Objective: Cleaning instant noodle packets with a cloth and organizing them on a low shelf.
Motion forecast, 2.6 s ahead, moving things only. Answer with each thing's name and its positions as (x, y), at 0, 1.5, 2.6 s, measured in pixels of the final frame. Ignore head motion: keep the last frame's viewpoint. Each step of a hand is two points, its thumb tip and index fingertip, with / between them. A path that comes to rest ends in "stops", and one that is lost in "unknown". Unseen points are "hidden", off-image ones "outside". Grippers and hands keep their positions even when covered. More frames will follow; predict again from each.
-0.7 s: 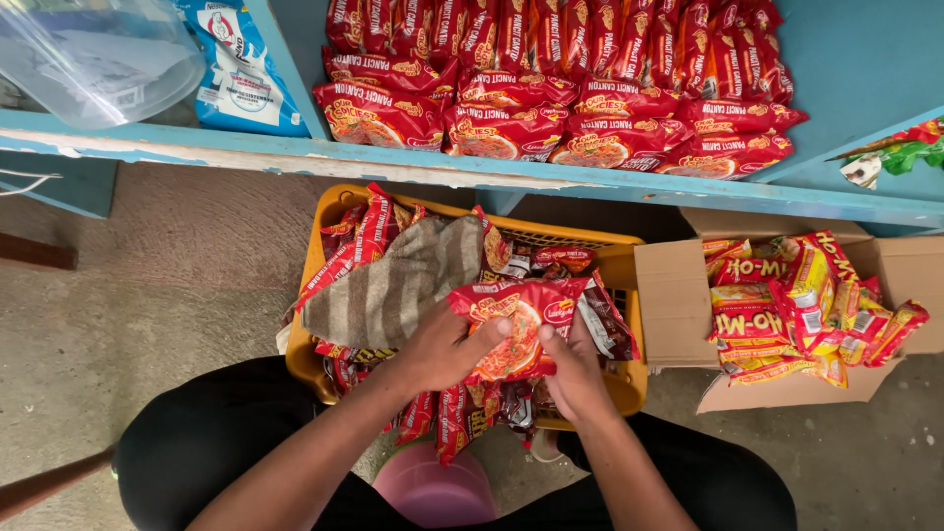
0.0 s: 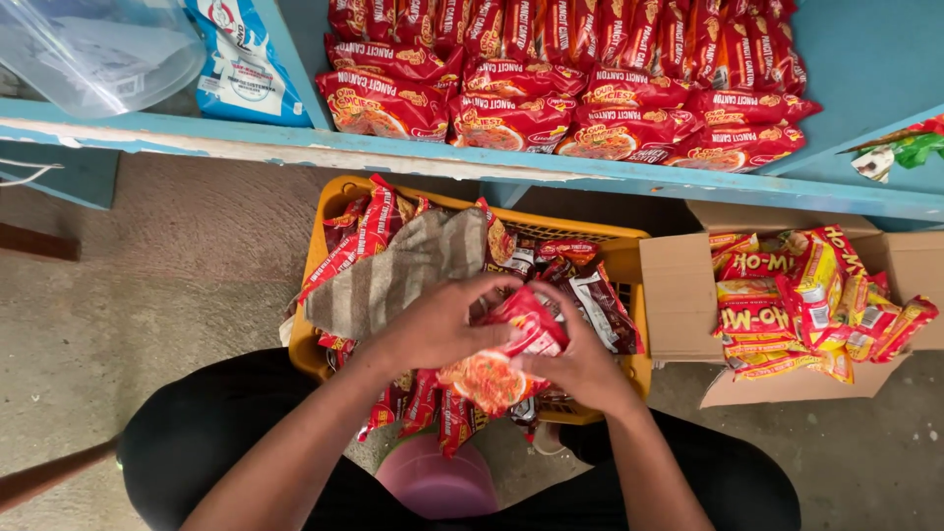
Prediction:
red Pancit Canton noodle packet: (506, 354) (538, 315) (499, 216)
left hand: (507, 332)/(519, 278) (510, 345)/(503, 312) (502, 242)/(462, 185)
right hand: (513, 358)/(533, 282) (614, 291)/(581, 305) (592, 193)/(604, 149)

